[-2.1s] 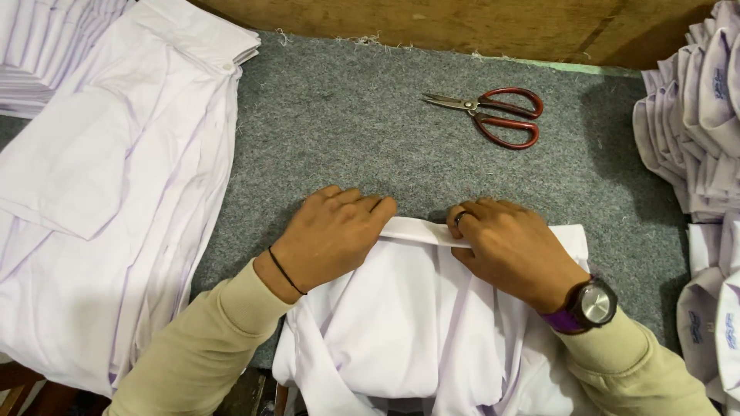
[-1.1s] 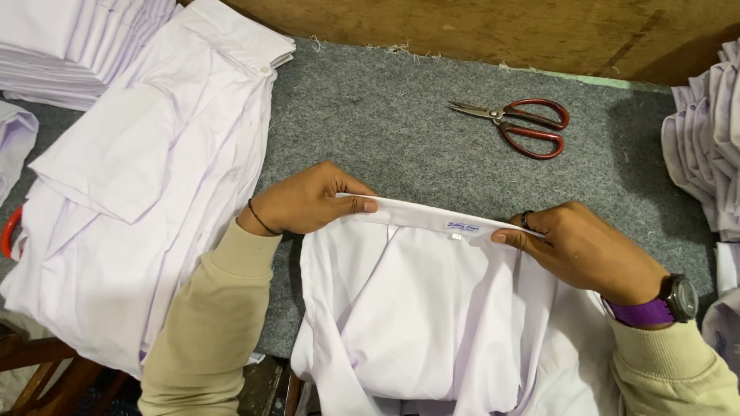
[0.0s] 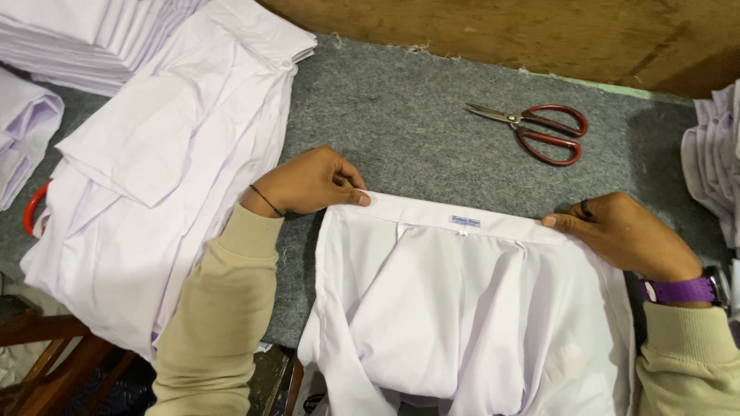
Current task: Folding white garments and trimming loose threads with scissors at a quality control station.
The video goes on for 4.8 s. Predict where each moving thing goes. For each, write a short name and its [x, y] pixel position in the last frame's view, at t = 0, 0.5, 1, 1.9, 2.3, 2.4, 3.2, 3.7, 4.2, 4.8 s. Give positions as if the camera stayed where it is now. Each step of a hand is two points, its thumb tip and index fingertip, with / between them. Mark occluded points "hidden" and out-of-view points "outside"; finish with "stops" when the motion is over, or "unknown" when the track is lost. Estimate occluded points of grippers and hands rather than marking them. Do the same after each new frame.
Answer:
left hand: [370, 202]/[363, 203] [431, 211]/[411, 201] [439, 223]/[420, 205] [437, 216]/[433, 208] [436, 212]/[425, 208] [425, 210]/[407, 203] [371, 210]/[368, 211] [363, 196]/[369, 196] [393, 200]/[393, 198] [406, 215]/[403, 195]
right hand: [543, 223]/[605, 236] [509, 217]/[524, 217] [499, 219]/[522, 221] [491, 224]/[497, 216] [492, 219]/[499, 216] [497, 218]/[517, 221] [532, 204]/[581, 223] [531, 212]/[565, 219] [505, 224]/[514, 210] [494, 237]/[505, 211]

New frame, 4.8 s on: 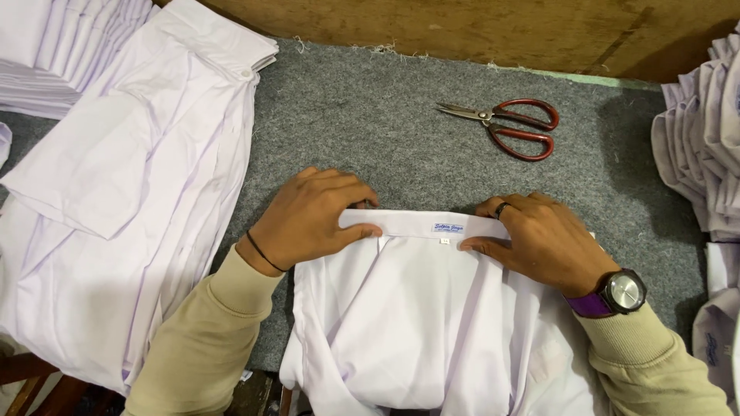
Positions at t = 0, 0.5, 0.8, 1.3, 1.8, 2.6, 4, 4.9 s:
white collared shirt with blue label: [437, 314] [435, 322] [431, 309] [443, 322] [446, 333] [441, 300] stops
left hand: [377, 230]/[372, 209] [367, 241]/[374, 229] [377, 206]/[385, 198] [373, 211]/[382, 202] [378, 244]/[383, 199] [353, 178]/[357, 144] [323, 173]/[318, 184] [371, 237]/[382, 216]
right hand: [470, 243]/[479, 215] [486, 267]/[499, 254] [495, 234]/[465, 213] [534, 250]/[517, 229] [506, 253]/[511, 218] [508, 193]/[527, 164] [516, 184]/[515, 149] [517, 146]/[517, 117]

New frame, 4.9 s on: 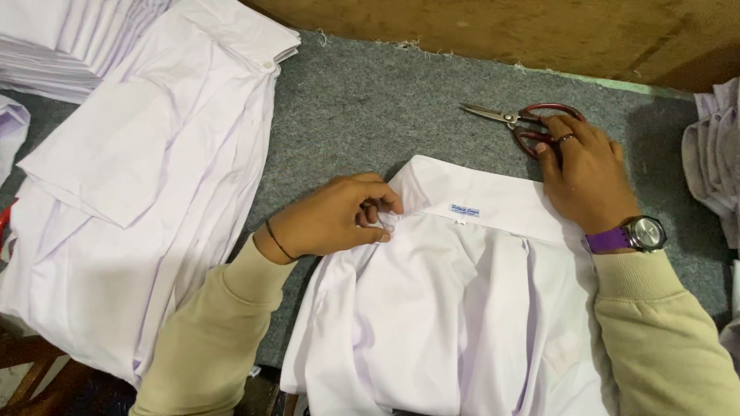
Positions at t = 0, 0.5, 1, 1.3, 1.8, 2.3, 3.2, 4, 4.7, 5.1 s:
left hand: [388, 237]/[399, 216] [383, 241]/[405, 215] [391, 247]/[404, 217] [382, 226]/[386, 188] [348, 174]/[378, 172] [358, 178]/[361, 154] [348, 170]/[348, 148] [362, 182]/[359, 176] [353, 176]/[355, 171] [356, 185]/[363, 166]
right hand: [542, 150]/[543, 120] [540, 146]/[543, 117] [543, 151]/[539, 120] [546, 156]/[531, 136] [583, 232]/[614, 197] [626, 229]/[622, 212] [615, 227]/[618, 208] [609, 230]/[617, 224] [594, 218]/[598, 216] [601, 221]/[607, 220]

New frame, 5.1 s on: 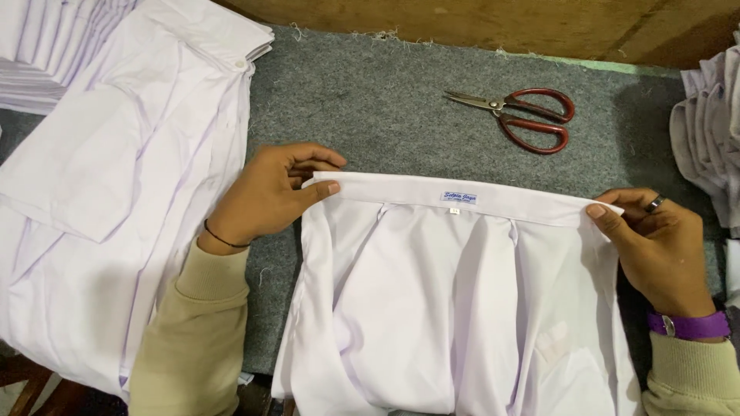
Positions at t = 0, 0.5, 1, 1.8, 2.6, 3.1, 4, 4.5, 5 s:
white collared shirt with blue label: [453, 300] [451, 303] [444, 316] [449, 296] [452, 298] [442, 295] [441, 265] stops
left hand: [338, 185]/[345, 166] [397, 201]/[390, 188] [420, 199]/[420, 215] [359, 183]/[346, 182] [334, 178]/[335, 183] [309, 205]/[317, 180] [309, 143]/[301, 129] [322, 151]/[305, 146] [312, 141]/[304, 142]
right hand: [592, 208]/[598, 207] [550, 230]/[558, 216] [445, 212]/[459, 219] [537, 215]/[574, 197] [542, 202]/[582, 200] [539, 238]/[560, 228] [580, 174]/[601, 147] [570, 187]/[592, 181] [583, 163]/[601, 177]

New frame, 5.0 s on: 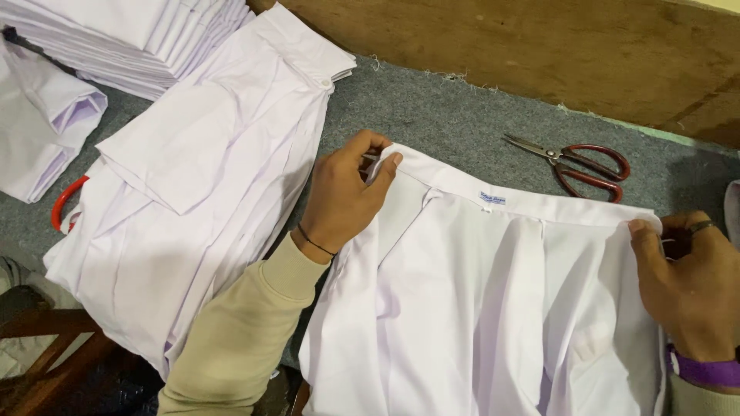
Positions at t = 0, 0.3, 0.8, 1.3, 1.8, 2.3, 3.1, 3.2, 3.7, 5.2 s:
white collared shirt with blue label: [483, 296] [481, 299] [479, 300] [481, 300] [481, 303] [500, 307] [463, 318] [461, 307] [471, 303] [470, 356]
left hand: [396, 156]/[388, 156] [405, 164]/[396, 161] [423, 187]/[417, 175] [423, 187]/[422, 175] [429, 182]/[433, 169] [494, 153]/[495, 137] [495, 238]/[477, 180] [451, 202]/[424, 146] [385, 163]/[399, 120] [477, 269]/[480, 223]
right hand: [639, 221]/[655, 237] [634, 218]/[659, 226] [625, 235]/[629, 244] [606, 246]/[599, 272] [627, 222]/[626, 231] [609, 149]/[609, 154] [531, 247]/[535, 234] [597, 237]/[601, 218] [636, 204]/[658, 200] [548, 312]/[552, 254]

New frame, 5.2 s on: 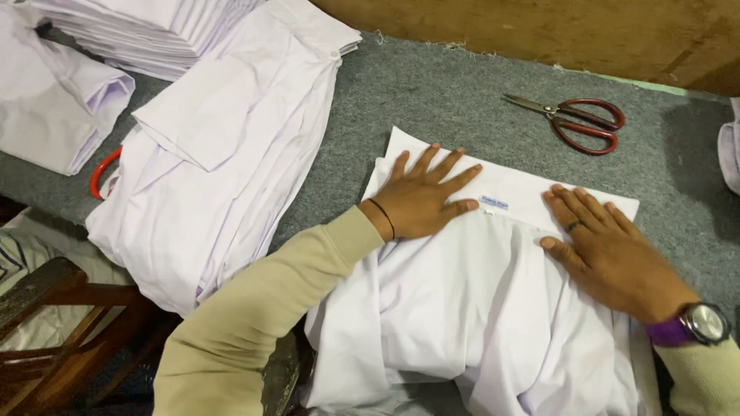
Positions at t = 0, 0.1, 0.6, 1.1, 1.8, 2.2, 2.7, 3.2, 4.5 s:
white collared shirt with blue label: [474, 289] [479, 285] [484, 280] [479, 272] [481, 262] [481, 256] [486, 253] [486, 250] [490, 245]
left hand: [476, 203]/[479, 167] [474, 190]/[481, 158] [496, 196]/[499, 168] [430, 151]/[434, 128] [394, 133]/[387, 138] [395, 136]/[399, 107] [405, 137]/[418, 116] [407, 128]/[411, 98] [485, 187]/[495, 148]
right hand: [546, 243]/[548, 193] [553, 231]/[548, 184] [504, 212]/[507, 181] [588, 194]/[592, 169] [621, 201]/[643, 208] [620, 200]/[650, 191] [606, 201]/[611, 196] [620, 187]/[621, 180] [564, 189]/[569, 162]

